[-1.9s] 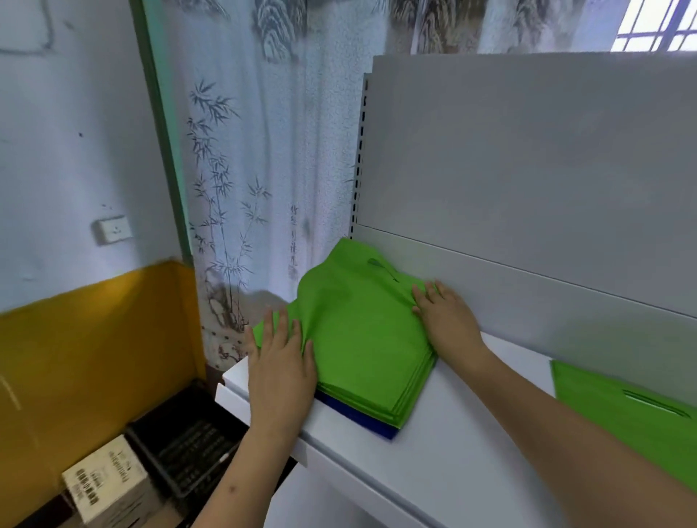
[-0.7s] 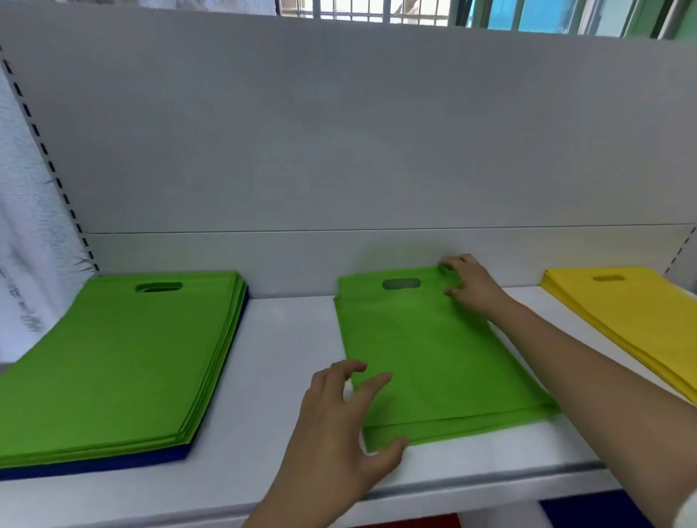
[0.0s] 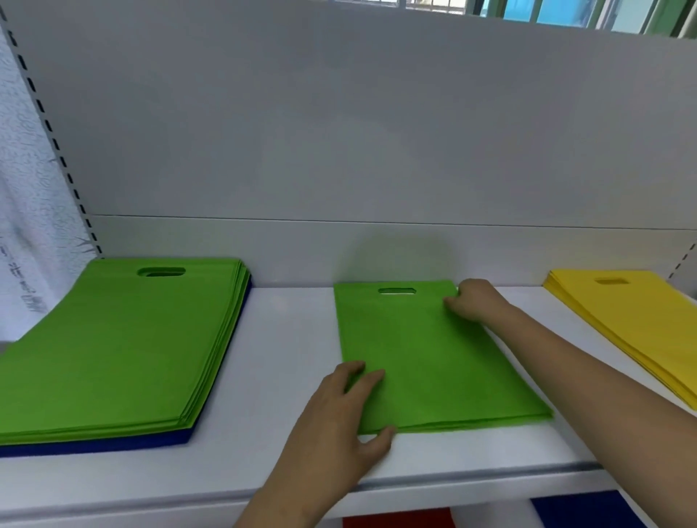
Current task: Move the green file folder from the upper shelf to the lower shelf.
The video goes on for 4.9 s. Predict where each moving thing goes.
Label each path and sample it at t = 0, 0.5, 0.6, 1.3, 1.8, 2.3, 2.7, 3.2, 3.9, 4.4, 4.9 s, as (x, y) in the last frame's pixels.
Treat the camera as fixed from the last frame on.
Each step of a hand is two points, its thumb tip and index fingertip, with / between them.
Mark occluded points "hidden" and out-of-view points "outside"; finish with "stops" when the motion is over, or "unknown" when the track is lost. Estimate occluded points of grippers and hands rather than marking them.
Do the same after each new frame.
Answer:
green bag with cut-out handle: (425, 351) (386, 369) (386, 369) (386, 369) (386, 369) hidden hidden hidden hidden hidden hidden
green bag with cut-out handle: (129, 340) (129, 340) (129, 340) (115, 348) (285, 322) (419, 348) (421, 354) (333, 386) (333, 386) (333, 386) hidden
green bag with cut-out handle: hidden hidden hidden hidden (128, 341) (128, 341) (128, 341) (128, 341) (132, 339) (281, 317) (432, 358)
left hand: (393, 428)/(383, 365) (323, 378)/(314, 328) (224, 347)/(220, 317) (69, 404)/(57, 397) (266, 368)/(260, 328) (403, 437)/(382, 360) (401, 424)/(395, 371) (205, 350)/(204, 330) (33, 404)/(25, 389) (214, 366)/(193, 315) (384, 418)/(380, 378)
right hand: (446, 298)/(460, 302) (389, 282)/(403, 266) (326, 274)/(339, 251) (212, 293)/(216, 293) (354, 246)/(348, 243) (447, 284)/(438, 278) (435, 297)/(454, 288) (289, 265)/(301, 245) (219, 299)/(218, 294) (341, 257)/(335, 253) (477, 297)/(467, 292)

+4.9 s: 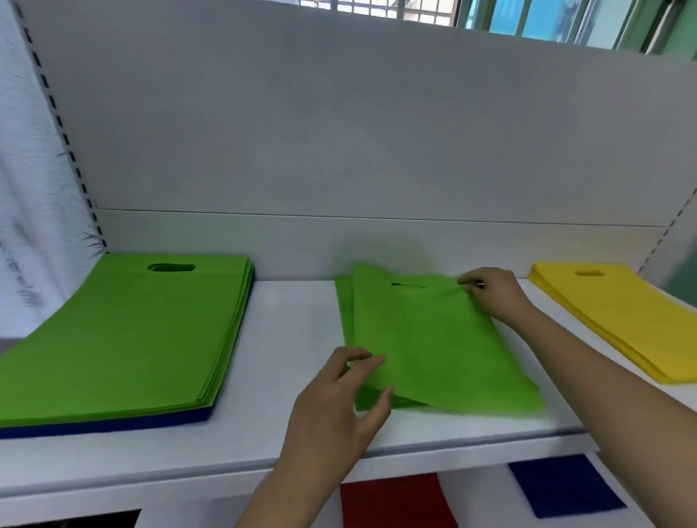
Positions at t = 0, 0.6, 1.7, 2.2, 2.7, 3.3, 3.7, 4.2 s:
green bag with cut-out handle: (430, 341) (417, 336) (369, 338) (369, 338) hidden hidden hidden hidden
green bag with cut-out handle: (136, 332) (136, 332) (149, 329) (209, 310) (416, 336) (412, 336) (399, 331) (399, 331)
left hand: (392, 391)/(386, 357) (398, 399)/(377, 339) (66, 377)/(59, 365) (154, 344)/(149, 311) (384, 378)/(366, 344) (394, 404)/(379, 337) (383, 397)/(368, 327) (65, 388)/(9, 388)
right hand: (468, 288)/(460, 283) (437, 286)/(444, 270) (221, 288)/(229, 282) (285, 251)/(281, 249) (439, 289)/(436, 280) (429, 284)/(445, 267) (427, 280)/(440, 273) (229, 277)/(241, 254)

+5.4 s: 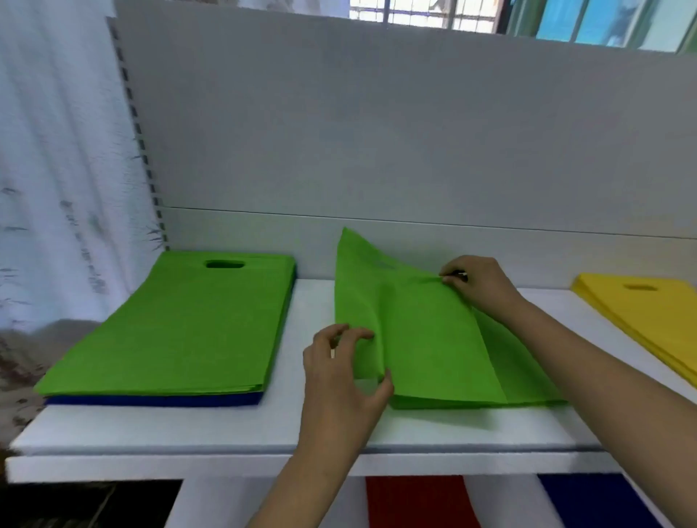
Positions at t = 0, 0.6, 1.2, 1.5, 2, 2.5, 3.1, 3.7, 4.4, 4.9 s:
green bag with cut-out handle: (414, 327) (466, 341) (415, 334) (415, 334) (415, 334) (415, 334) (453, 364) (486, 391) hidden hidden
green bag with cut-out handle: (191, 321) (191, 321) (191, 321) (193, 323) (289, 285) (458, 317) (477, 359) (458, 330) (446, 329) (446, 329)
left hand: (393, 375)/(378, 337) (441, 400)/(432, 374) (135, 366)/(90, 368) (135, 370)/(108, 371) (242, 332)/(219, 292) (427, 357)/(407, 321) (538, 453)/(514, 365) (448, 397)/(419, 330) (420, 363)/(395, 299) (140, 366)/(82, 363)
right hand: (450, 282)/(447, 279) (473, 301)/(475, 285) (289, 271)/(299, 245) (264, 289)/(274, 281) (358, 237)/(349, 231) (492, 272)/(489, 259) (501, 302)/(524, 298) (486, 294)/(485, 293) (450, 272)/(463, 263) (266, 272)/(278, 248)

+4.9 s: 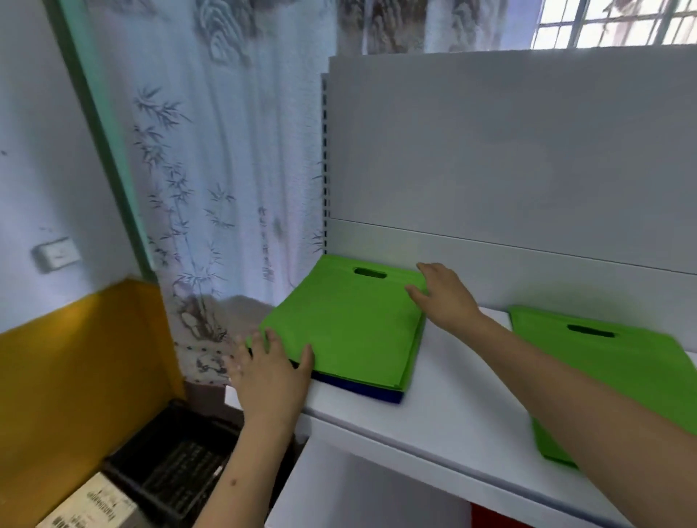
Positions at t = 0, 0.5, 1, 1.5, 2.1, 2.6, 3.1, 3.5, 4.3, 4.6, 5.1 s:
green bag with cut-out handle: (351, 318) (352, 318) (559, 332) (658, 400) (668, 402) (600, 374) (600, 374) (600, 374) hidden hidden hidden
green bag with cut-out handle: hidden hidden (352, 317) (352, 317) (352, 317) (352, 317) (350, 319) (433, 296) (647, 401) (619, 382) (619, 382)
left hand: (306, 344)/(267, 331) (315, 336)/(306, 309) (481, 343)/(470, 317) (594, 458)/(590, 417) (597, 466)/(588, 394) (312, 333)/(282, 322) (300, 350)/(290, 332) (384, 322)/(369, 285) (615, 476)/(591, 388) (577, 431)/(561, 367) (310, 343)/(274, 337)
right hand: (409, 285)/(421, 264) (426, 281)/(424, 282) (630, 300)/(629, 291) (675, 350)/(676, 340) (667, 357)/(683, 365) (430, 291)/(443, 270) (409, 296)/(413, 295) (512, 267)/(509, 267) (663, 354)/(664, 329) (636, 334)/(656, 311) (411, 291)/(423, 268)

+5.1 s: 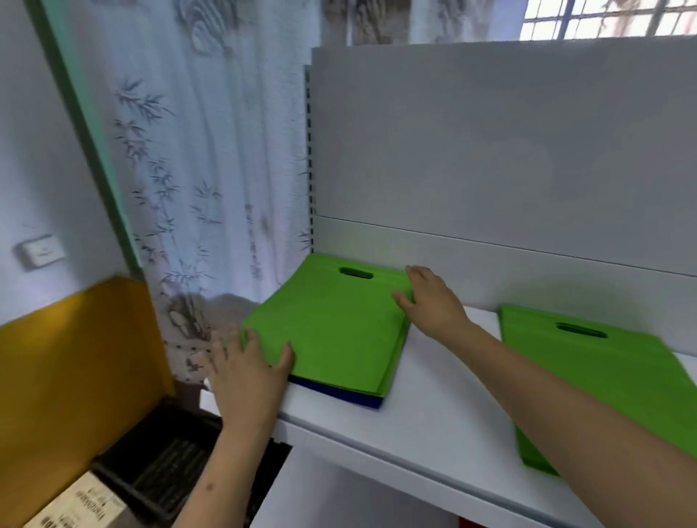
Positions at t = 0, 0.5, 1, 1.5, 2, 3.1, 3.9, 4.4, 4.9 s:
green bag with cut-out handle: (332, 321) (354, 310) (540, 345) (608, 409) (585, 405) (585, 405) hidden hidden hidden
green bag with cut-out handle: hidden hidden (331, 319) (331, 319) (331, 319) (406, 302) (636, 409) (607, 393) (607, 393)
left hand: (289, 346)/(254, 339) (306, 332)/(300, 305) (500, 372)/(476, 318) (606, 482)/(546, 393) (434, 348)/(423, 325) (343, 328)/(334, 283) (599, 467)/(566, 401) (539, 409)/(521, 361) (290, 343)/(253, 339)
right hand: (396, 291)/(409, 267) (410, 274)/(408, 271) (622, 304)/(618, 297) (633, 361)/(646, 334) (541, 308)/(558, 290) (480, 263)/(475, 259) (665, 355)/(657, 335) (601, 333)/(613, 306) (388, 294)/(404, 264)

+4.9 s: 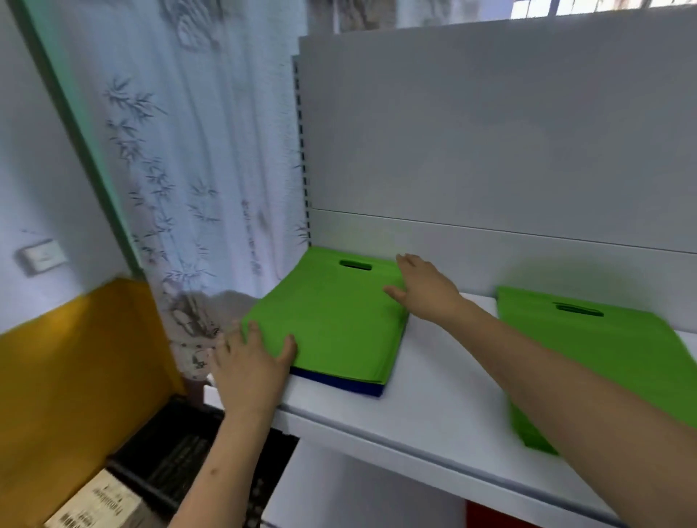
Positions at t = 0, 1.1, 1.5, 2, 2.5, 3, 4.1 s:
green bag with cut-out handle: (332, 312) (565, 329) (633, 386) (625, 387) (594, 372) (594, 372) hidden
green bag with cut-out handle: hidden (331, 312) (331, 312) (331, 312) (331, 312) (331, 310) (598, 370)
left hand: (291, 336)/(255, 334) (504, 360)/(499, 317) (601, 460)/(580, 391) (590, 453)/(545, 361) (459, 362)/(436, 322) (277, 348)/(268, 342) (557, 421)/(543, 388)
right hand: (386, 284)/(402, 253) (642, 292)/(641, 275) (644, 335)/(645, 306) (623, 334)/(644, 334) (479, 276)/(500, 251) (391, 290)/(406, 285) (670, 322)/(665, 306)

